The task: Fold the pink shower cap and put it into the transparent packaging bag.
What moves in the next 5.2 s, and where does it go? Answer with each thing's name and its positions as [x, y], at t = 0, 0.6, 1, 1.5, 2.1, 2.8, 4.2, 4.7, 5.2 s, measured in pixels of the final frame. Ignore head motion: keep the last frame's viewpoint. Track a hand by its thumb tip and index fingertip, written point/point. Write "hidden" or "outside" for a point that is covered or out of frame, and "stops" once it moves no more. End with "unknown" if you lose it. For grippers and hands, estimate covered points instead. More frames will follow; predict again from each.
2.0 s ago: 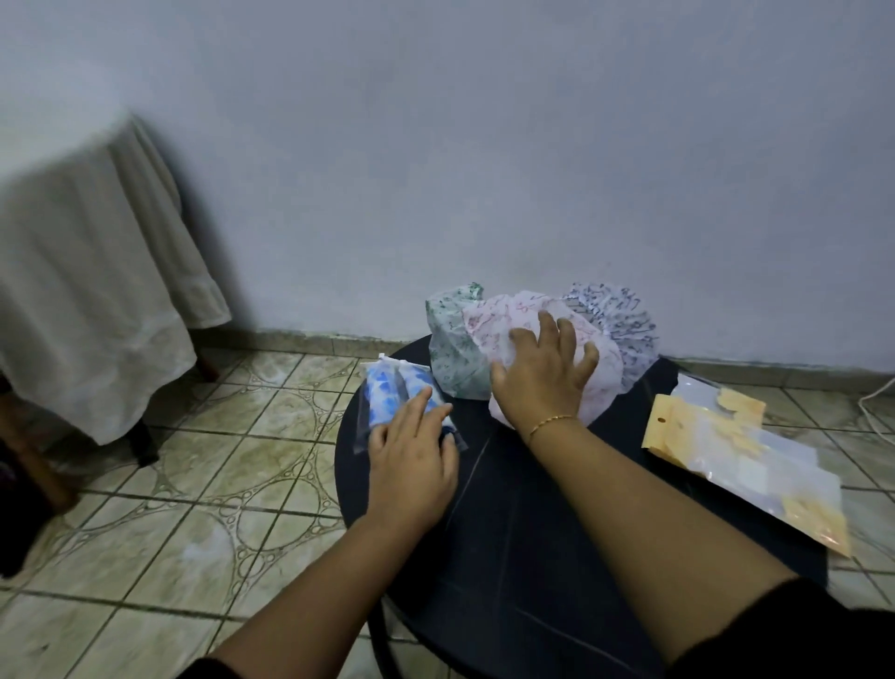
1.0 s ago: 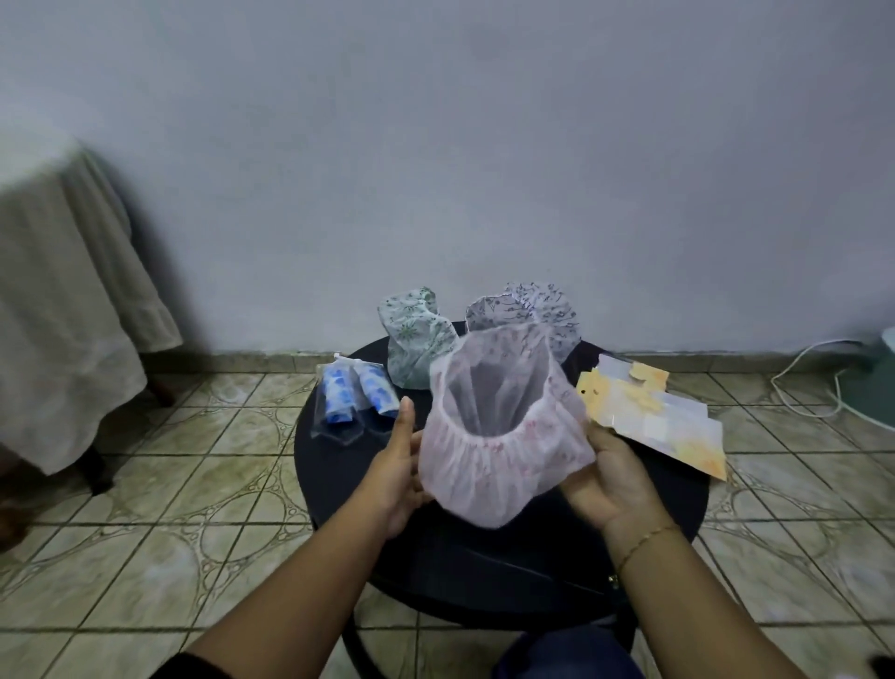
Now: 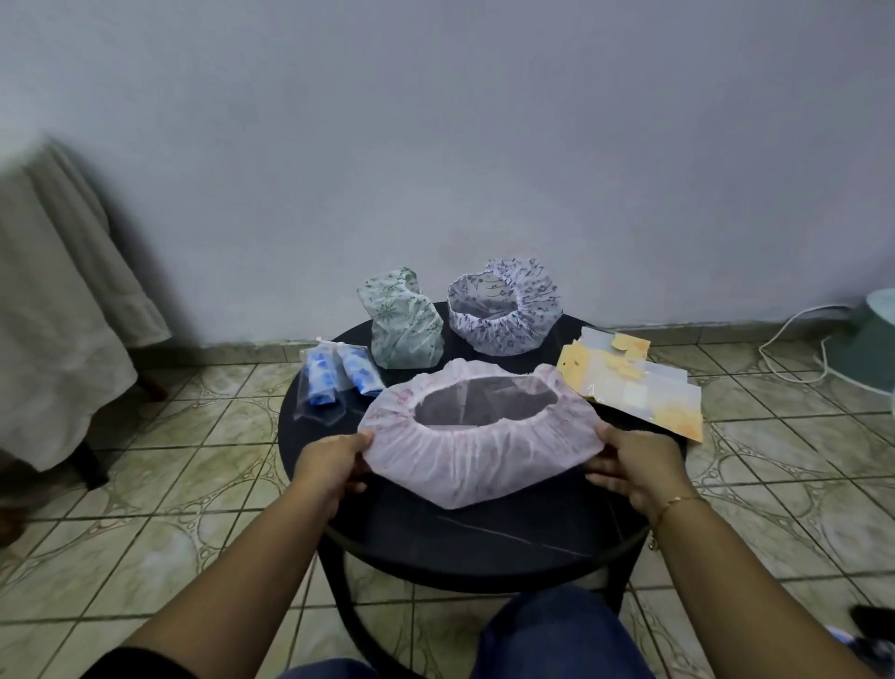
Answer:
pink floral shower cap: [481, 433] [496, 436] [496, 440] [497, 435] [487, 442] [490, 440] [495, 439] [492, 442] [498, 453]
left hand: [373, 432]/[375, 442] [413, 472]/[413, 431] [396, 392]/[400, 439] [406, 432]/[409, 438] [402, 483]/[375, 394] [409, 438]/[413, 454] [389, 411]/[396, 444] [406, 426]/[406, 445] [387, 455]/[390, 468]
right hand: [593, 422]/[588, 433] [595, 418]/[577, 425] [574, 401]/[562, 447] [574, 437]/[572, 444] [581, 424]/[595, 429] [565, 436]/[570, 456] [562, 493]/[559, 490] [585, 457]/[579, 477] [593, 435]/[576, 448]

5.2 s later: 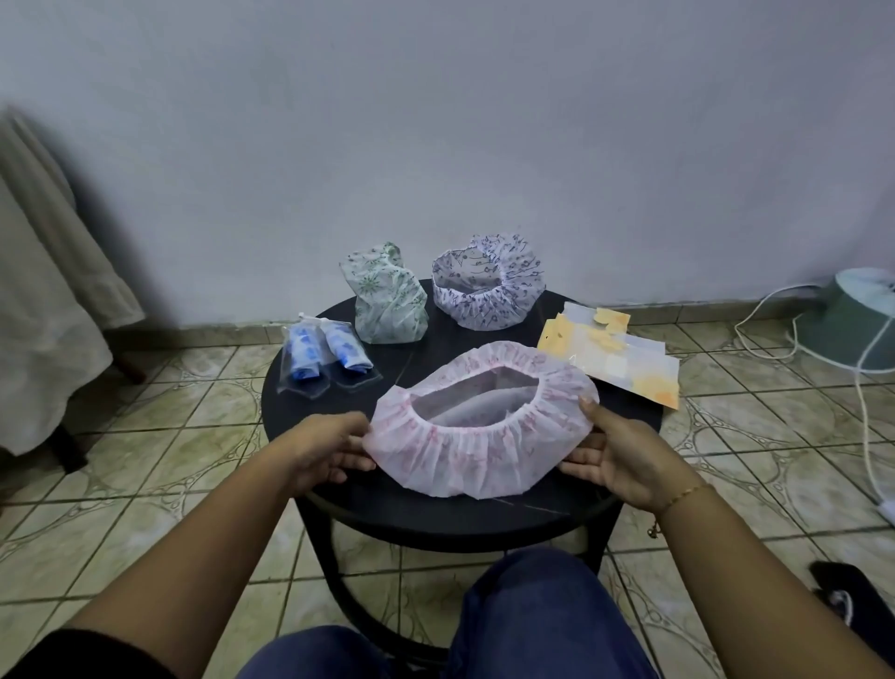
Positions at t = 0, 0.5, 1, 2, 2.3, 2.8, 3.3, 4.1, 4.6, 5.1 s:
pink floral shower cap: [481, 420] [474, 417] [476, 409] [473, 408] [469, 425] [488, 434] [480, 413] [479, 432] [477, 446] [480, 452]
left hand: [372, 424]/[375, 437] [365, 421]/[373, 425] [378, 452]/[370, 434] [370, 442]/[373, 423] [378, 444]/[365, 427] [388, 392]/[368, 427] [368, 398]/[368, 412] [378, 423]/[363, 421] [363, 455]/[378, 404] [362, 449]/[373, 417]
right hand: [574, 401]/[557, 414] [572, 457]/[563, 441] [541, 439]/[540, 448] [570, 426]/[569, 441] [566, 397]/[550, 411] [585, 407]/[611, 401] [608, 393]/[606, 399] [577, 439]/[585, 397] [582, 453]/[573, 423] [582, 453]/[573, 427]

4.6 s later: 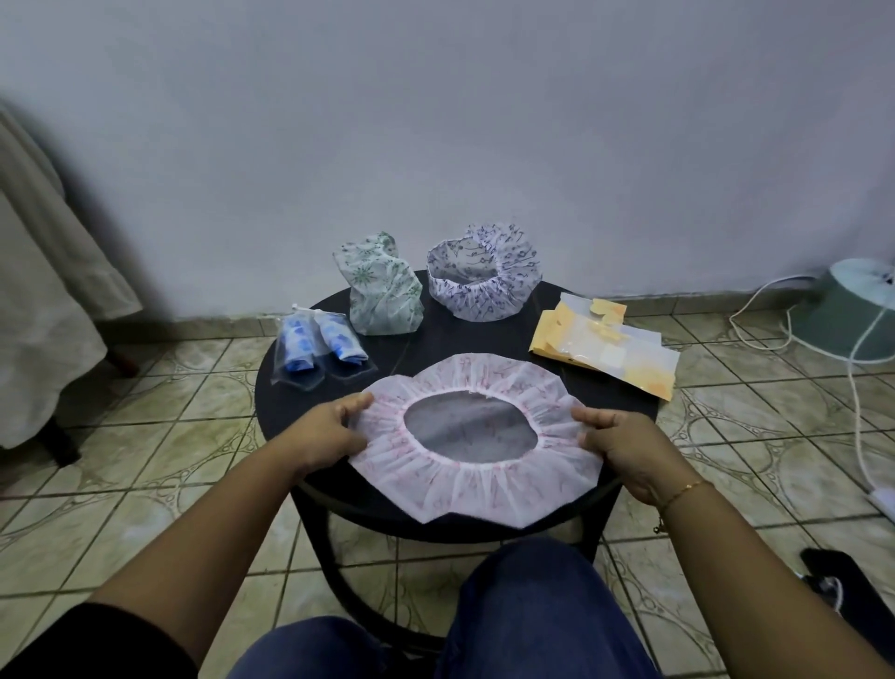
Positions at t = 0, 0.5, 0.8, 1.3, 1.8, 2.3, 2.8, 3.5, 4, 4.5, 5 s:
pink floral shower cap: [473, 437] [475, 443] [467, 420] [464, 418] [477, 428] [478, 426] [469, 446] [472, 455] [483, 453] stops
left hand: [358, 446]/[373, 395] [357, 440]/[368, 409] [375, 420]/[362, 394] [368, 446]/[366, 420] [436, 445]/[379, 451] [414, 469]/[392, 408] [434, 404]/[420, 399] [437, 409]/[437, 376] [432, 384]/[422, 374] [441, 394]/[443, 364] [339, 501]/[386, 475]
right hand: [577, 443]/[569, 414] [577, 443]/[569, 418] [564, 414]/[575, 402] [572, 420]/[587, 404] [579, 407]/[590, 396] [552, 457]/[564, 408] [564, 409]/[566, 418] [515, 422]/[522, 400] [535, 395]/[531, 378] [554, 394]/[536, 383] [624, 496]/[574, 461]

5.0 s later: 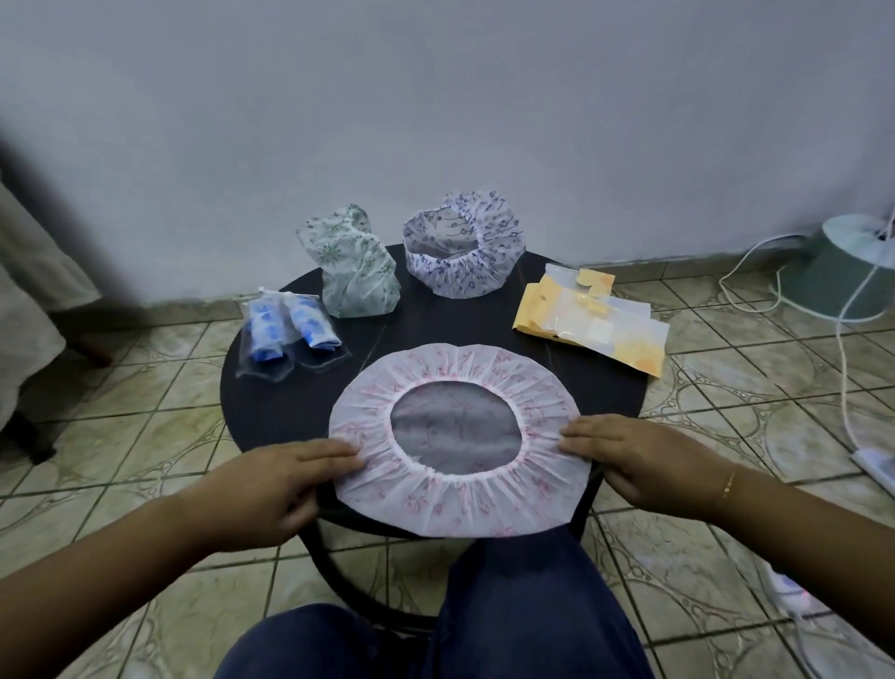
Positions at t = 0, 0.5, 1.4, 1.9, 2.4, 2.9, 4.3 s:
pink floral shower cap: [459, 438] [466, 432] [466, 468] [467, 456] [442, 453] [439, 444] [439, 407]
left hand: [310, 501]/[361, 470] [390, 466]/[394, 464] [446, 382]/[449, 354] [446, 380]/[430, 372] [335, 467]/[351, 460] [328, 535]/[342, 481] [329, 405]/[317, 388]
right hand: [611, 478]/[559, 446] [565, 413]/[555, 437] [485, 381]/[480, 354] [544, 366]/[508, 355] [576, 402]/[540, 392] [564, 455]/[532, 414] [534, 374]/[557, 397]

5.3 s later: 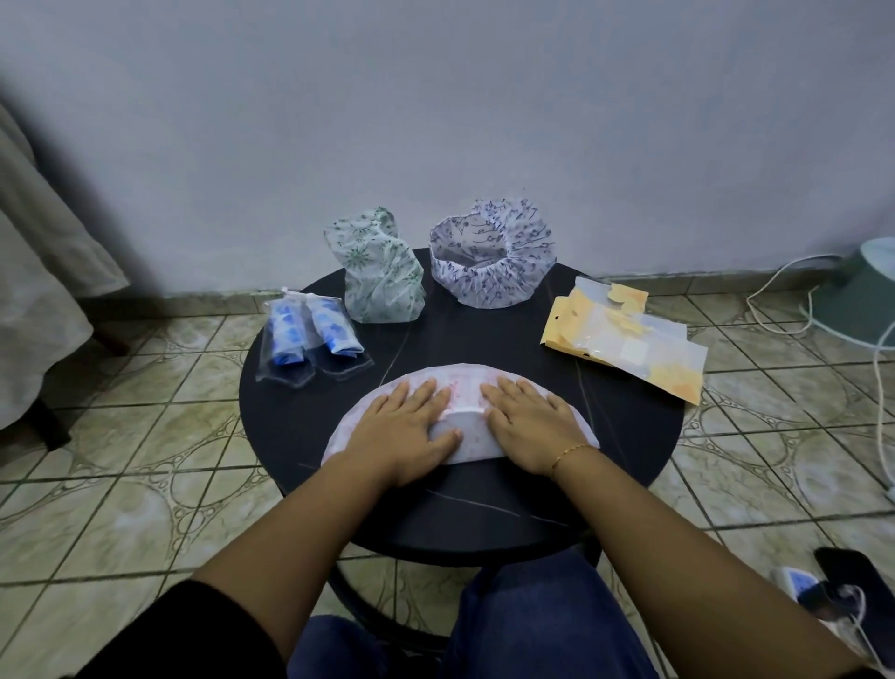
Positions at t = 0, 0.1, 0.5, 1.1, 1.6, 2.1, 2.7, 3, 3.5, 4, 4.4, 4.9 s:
pink floral shower cap: [461, 413] [462, 413] [459, 417] [458, 429] [462, 432] [461, 439] [456, 429] [455, 428] [455, 426] [458, 428] [457, 427] [445, 421]
left hand: [455, 426]/[448, 381] [449, 420]/[444, 379] [409, 421]/[410, 386] [432, 435]/[413, 435] [450, 508]/[472, 506] [479, 559]/[472, 513] [466, 481]/[466, 483] [467, 482]/[463, 488] [452, 488]/[460, 478] [440, 505]/[463, 507] [464, 508]/[462, 501] [464, 477]/[452, 489]
right hand: [489, 404]/[481, 379] [489, 404]/[482, 378] [512, 408]/[513, 375] [475, 418]/[477, 411] [487, 438]/[474, 432] [505, 533]/[491, 517] [505, 477]/[513, 482] [512, 482]/[521, 480] [480, 540]/[486, 503] [488, 526]/[477, 499] [484, 523]/[478, 497] [509, 487]/[489, 470]

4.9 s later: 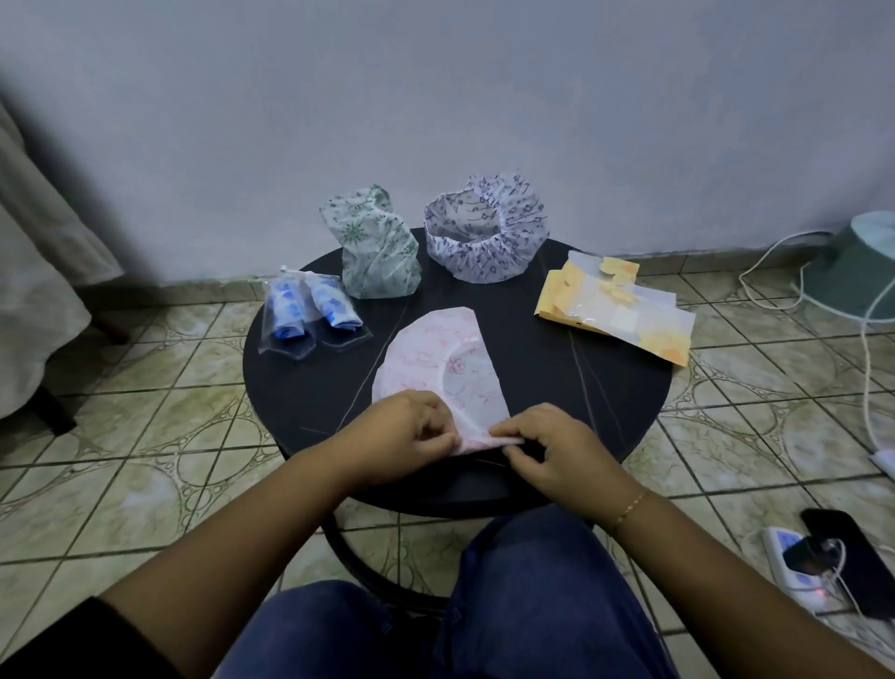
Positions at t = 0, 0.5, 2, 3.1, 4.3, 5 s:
left hand: [462, 434]/[451, 447] [457, 411]/[454, 413] [457, 419]/[453, 426] [448, 388]/[426, 405] [452, 409]/[440, 409] [449, 401]/[438, 394]
right hand: [504, 443]/[486, 427] [497, 406]/[497, 394] [486, 423]/[474, 394] [485, 385]/[492, 403] [489, 400]/[476, 402] [485, 386]/[485, 375]

